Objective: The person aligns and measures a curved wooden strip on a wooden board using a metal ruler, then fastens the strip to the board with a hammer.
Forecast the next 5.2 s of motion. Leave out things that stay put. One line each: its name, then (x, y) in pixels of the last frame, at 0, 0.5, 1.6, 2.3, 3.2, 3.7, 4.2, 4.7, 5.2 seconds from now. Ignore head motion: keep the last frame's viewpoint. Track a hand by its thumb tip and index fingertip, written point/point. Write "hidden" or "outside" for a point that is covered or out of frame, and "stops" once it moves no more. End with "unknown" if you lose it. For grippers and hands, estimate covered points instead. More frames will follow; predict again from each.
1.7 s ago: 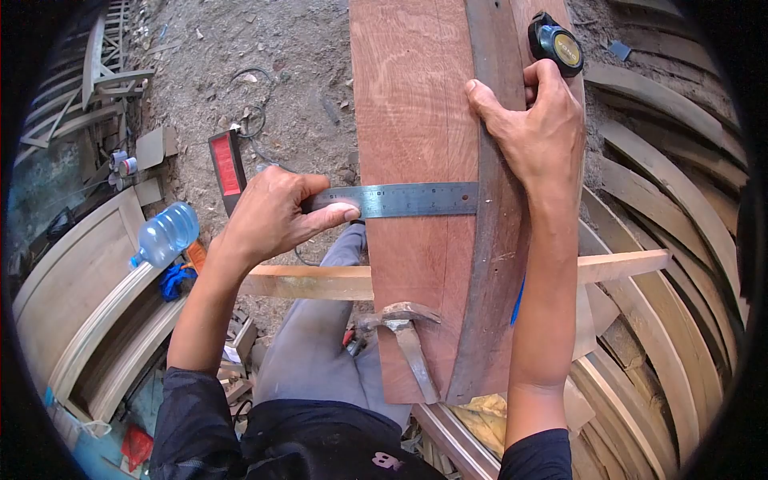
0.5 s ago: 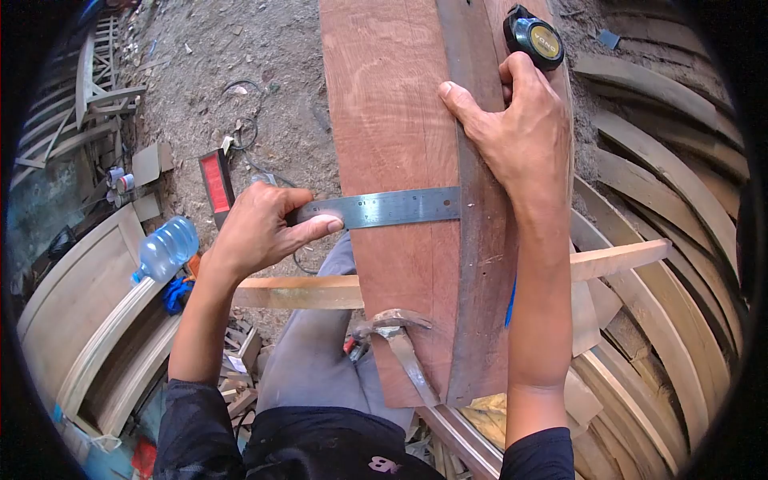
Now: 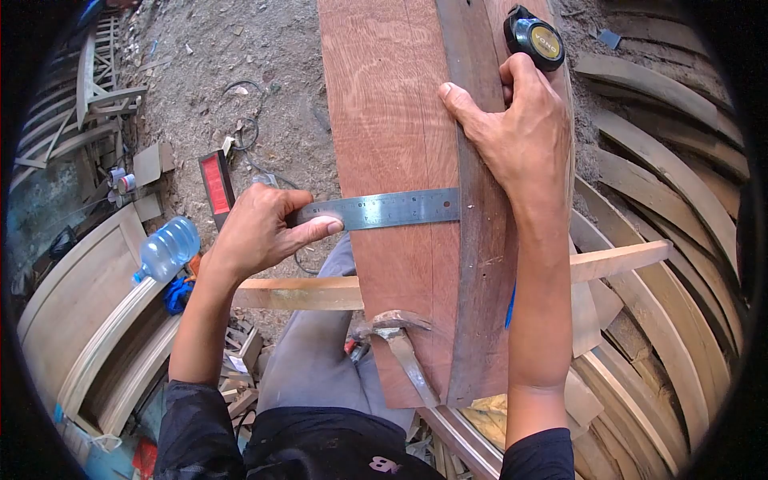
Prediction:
metal try square ruler with red handle: (329, 214) (329, 213) (303, 206) (313, 11) outside outside stops
claw hammer with wooden handle: (403, 350) (403, 350) (403, 350) (403, 350) (406, 354) (410, 357) (566, 361) (612, 295) (578, 204)
left hand: (338, 228)/(288, 225) (339, 229)/(287, 227) (304, 219)/(271, 228) outside outside (469, 103)/outside (481, 100)/outside (476, 97)/outside (466, 75)/outside
right hand: (451, 91)/(502, 75) (442, 91)/(501, 80) (467, 86)/(507, 85) (392, 379)/(420, 348) (403, 375)/(421, 353) (405, 374)/(423, 351) (521, 381)/(574, 345) (565, 291)/(588, 265) (572, 218)/(584, 189)

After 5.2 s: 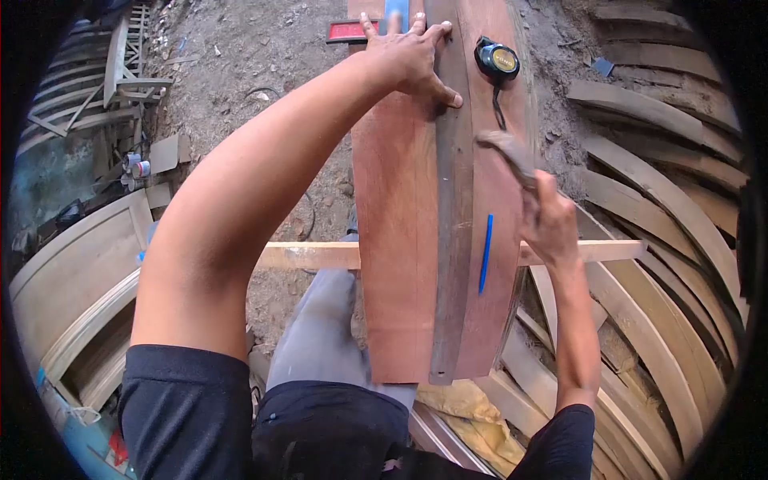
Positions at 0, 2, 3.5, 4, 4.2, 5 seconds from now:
metal try square ruler with red handle: (396, 10) (396, 10) (352, 376) (340, 401) (339, 396) (341, 321)
claw hammer with wooden handle: (526, 178) hidden (489, 350) stops

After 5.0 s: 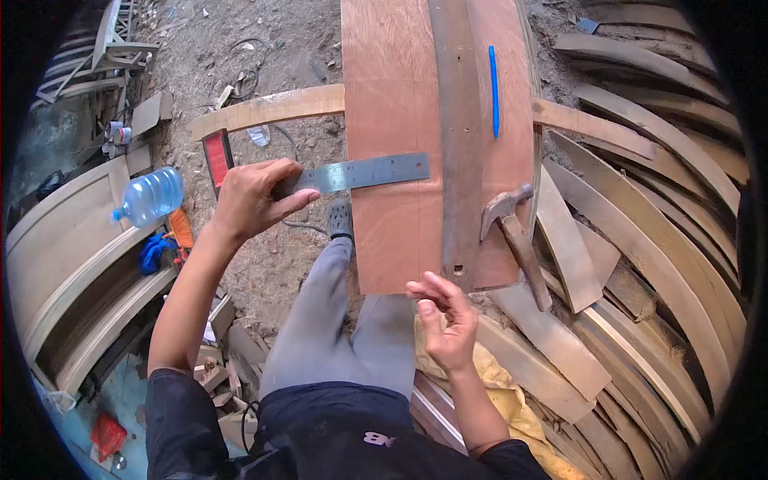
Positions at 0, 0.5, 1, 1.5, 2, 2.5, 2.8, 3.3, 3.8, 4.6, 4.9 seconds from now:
metal try square ruler with red handle: (314, 179) (323, 175) (325, 176) (325, 176) (323, 176) (315, 194) (329, 243) stops
left hand: (314, 198)/(296, 173) (323, 191)/(307, 167) (323, 189)/(310, 166) (324, 189)/(311, 164) (324, 191)/(312, 163) (314, 209)/(300, 184) (328, 254)/(315, 229) stops
right hand: (417, 301)/(424, 273) (459, 281)/(465, 258) (464, 275)/(470, 253) (462, 272)/(469, 251) stops

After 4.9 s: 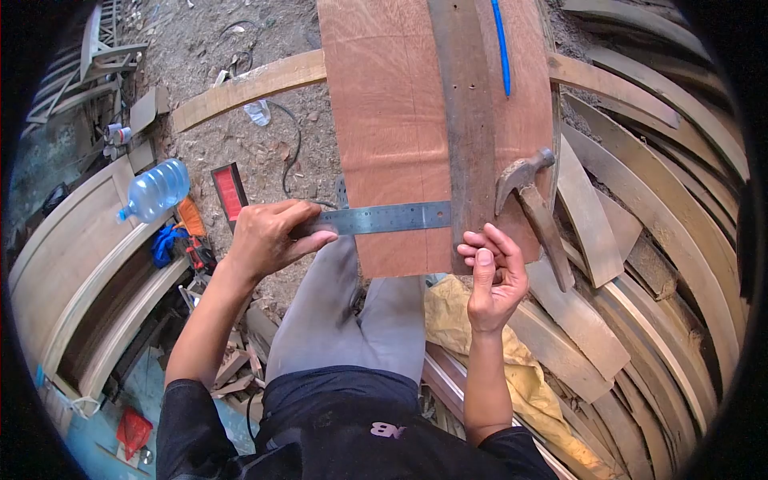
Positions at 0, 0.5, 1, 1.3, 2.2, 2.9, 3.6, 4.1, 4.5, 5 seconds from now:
metal try square ruler with red handle: (332, 221) (332, 221) (333, 221) (332, 221) (332, 222) (332, 223) (332, 222) (317, 225) (290, 152) outside
claw hammer with wooden handle: (538, 211) (538, 211) (538, 211) (538, 211) (538, 211) (538, 211) (538, 211) (538, 211) (537, 205) (544, 100)
left hand: (329, 240)/(312, 215) (331, 239)/(315, 214) (331, 238)/(315, 214) (331, 238)/(315, 215) (331, 240)/(316, 216) (330, 241)/(314, 218) (331, 240)/(314, 217) (319, 243)/(297, 221) (292, 171)/(268, 147) outside
right hand: (480, 250)/(487, 226) (482, 248)/(487, 225) (483, 247)/(486, 227) (515, 263)/(490, 229) (533, 274)/(489, 231) (531, 272)/(489, 232) (528, 270)/(488, 231) (535, 249)/(552, 230) (530, 230)/(555, 206) (529, 122)/(556, 128)

